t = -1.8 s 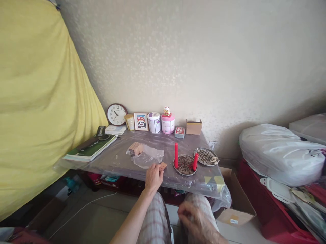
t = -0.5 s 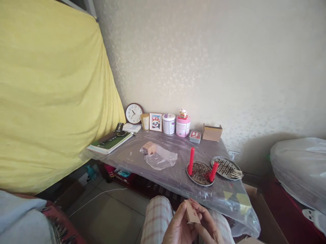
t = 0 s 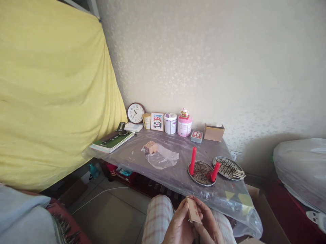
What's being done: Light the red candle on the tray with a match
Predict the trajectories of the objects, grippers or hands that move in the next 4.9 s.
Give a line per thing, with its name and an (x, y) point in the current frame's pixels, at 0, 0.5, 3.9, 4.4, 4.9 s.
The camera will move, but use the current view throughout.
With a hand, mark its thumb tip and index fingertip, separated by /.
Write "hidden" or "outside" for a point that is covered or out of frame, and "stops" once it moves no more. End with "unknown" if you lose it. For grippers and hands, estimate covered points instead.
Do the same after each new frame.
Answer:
small brown matchbox: (194, 211) (198, 230) (199, 216) stops
left hand: (187, 202)/(191, 201) (194, 215)/(202, 215) (195, 219)/(195, 205) (197, 224)/(196, 207) (196, 223)/(195, 207)
right hand: (198, 217)/(194, 198) (204, 214)/(202, 218) unknown

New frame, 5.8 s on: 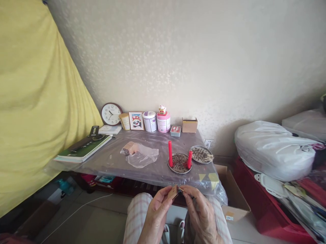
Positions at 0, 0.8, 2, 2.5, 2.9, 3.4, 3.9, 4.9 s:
small brown matchbox: (174, 192) (169, 183) (168, 181) (163, 184) (163, 184) (162, 185) (160, 186) (159, 188)
wooden matchstick: (180, 190) (184, 170) (186, 171) (186, 168) (186, 166) (187, 163) (182, 153) (175, 141)
left hand: (170, 196)/(172, 188) (166, 184)/(169, 180) (165, 182)/(167, 178) (158, 183)/(159, 180) (158, 184)/(159, 181) (157, 186)/(158, 182) (154, 186)/(156, 182) (154, 188)/(155, 185)
right hand: (188, 195)/(183, 192) (190, 173)/(187, 173) (191, 173)/(189, 174) unknown

